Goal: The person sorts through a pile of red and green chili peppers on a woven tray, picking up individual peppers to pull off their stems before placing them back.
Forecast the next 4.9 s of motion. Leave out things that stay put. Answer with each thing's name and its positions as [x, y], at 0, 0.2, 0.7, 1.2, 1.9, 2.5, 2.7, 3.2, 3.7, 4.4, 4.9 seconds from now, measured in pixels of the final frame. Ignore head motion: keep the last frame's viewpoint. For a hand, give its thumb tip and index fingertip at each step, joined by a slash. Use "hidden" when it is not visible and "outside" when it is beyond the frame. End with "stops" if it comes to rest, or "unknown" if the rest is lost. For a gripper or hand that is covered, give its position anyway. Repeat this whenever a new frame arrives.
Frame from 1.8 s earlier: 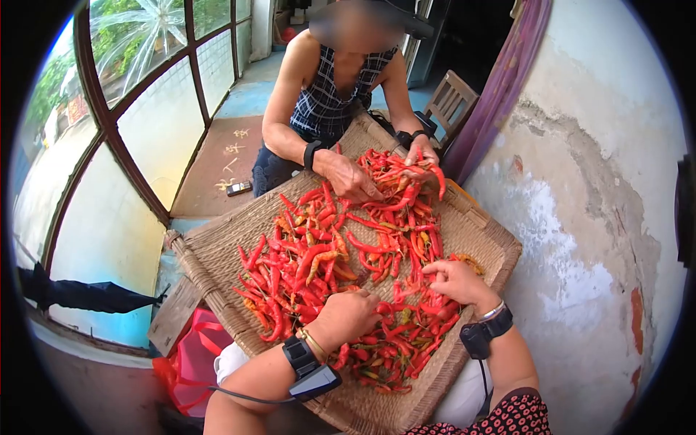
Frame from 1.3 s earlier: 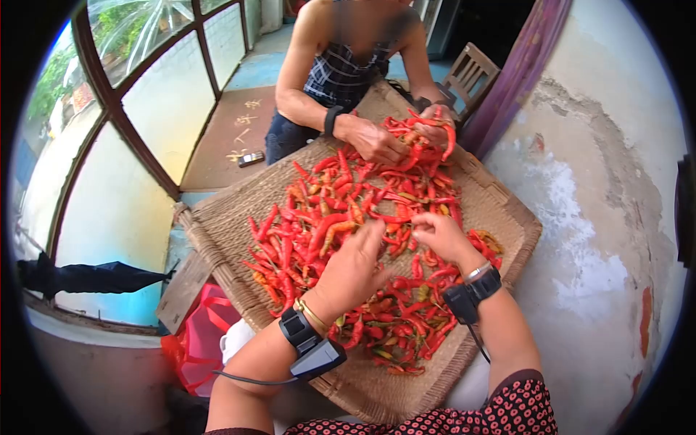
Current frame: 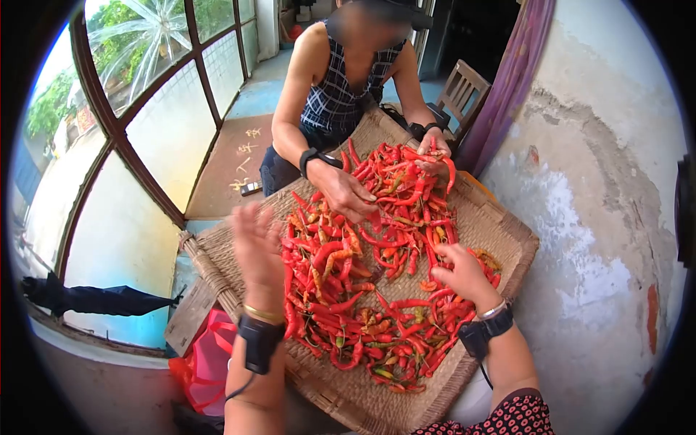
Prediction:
curved red chili pepper: [410, 303] [410, 303] [417, 302] [402, 320] [410, 302] stops
orange-red chili pepper: hidden hidden hidden hidden hidden [451, 233] [433, 224] [406, 246] stops
left hand: [237, 217]/[250, 206] [180, 230]/[204, 222] [313, 243]/[322, 236] [399, 328]/[399, 318] [375, 339]/[374, 327] [387, 328]/[387, 326] [389, 330]/[391, 326] [388, 313]/[392, 308] [386, 311]/[386, 295] [374, 331]/[372, 315] [372, 327]/[373, 317]
right hand: [435, 271]/[439, 247] [439, 310]/[438, 290] [447, 302]/[446, 297] [412, 325]/[406, 316] [430, 258]/[435, 237] [460, 241]/[460, 235] [451, 235]/[446, 227] [426, 276]/[430, 268] [427, 273]/[430, 268] [439, 236]/[437, 220] [437, 249]/[443, 243]

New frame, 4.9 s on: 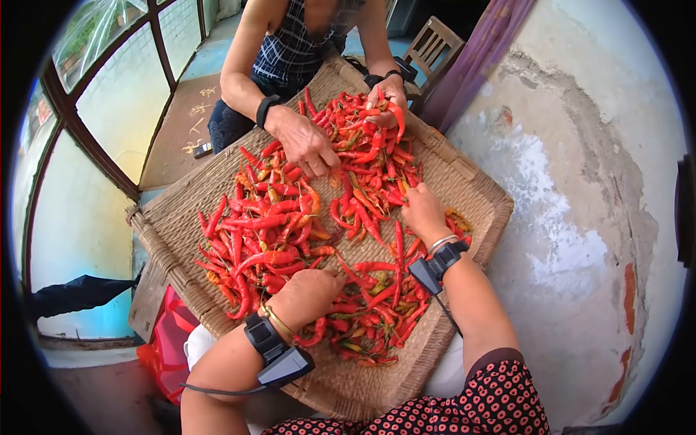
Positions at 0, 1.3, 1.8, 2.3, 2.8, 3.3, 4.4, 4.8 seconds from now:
orange-red chili pepper: [368, 203] [368, 203] [368, 203] [374, 190] hidden hidden hidden hidden
left hand: [334, 296]/[334, 285] [327, 294]/[327, 289] [322, 290]/[322, 284] [315, 295]/[313, 297] [313, 296]/[310, 296] [327, 290]/[324, 290] [358, 192]/[364, 194] [366, 218]/[369, 216]
right hand: [402, 207]/[410, 200] [390, 212]/[388, 206] [381, 203]/[383, 190] [388, 198]/[393, 204] [393, 243]/[408, 236] [402, 209]/[405, 203] [419, 230]/[414, 230] [405, 246]/[401, 245]

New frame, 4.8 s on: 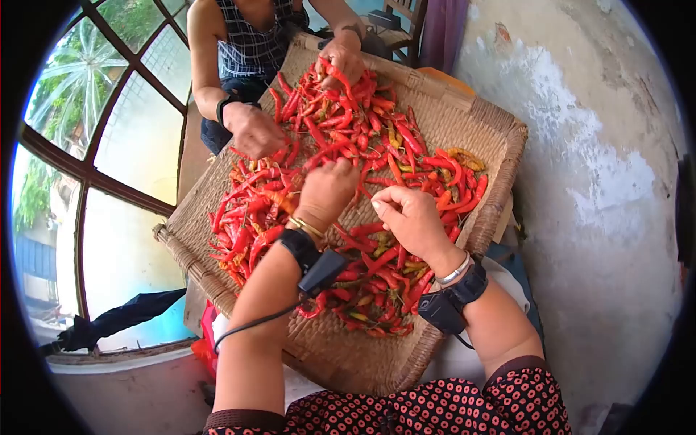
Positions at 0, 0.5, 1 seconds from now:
left hand: [347, 181]/[350, 177] [353, 181]/[355, 177] [348, 160]/[350, 154]
right hand: [377, 203]/[376, 202] [395, 185]/[390, 186] [387, 194]/[387, 192]

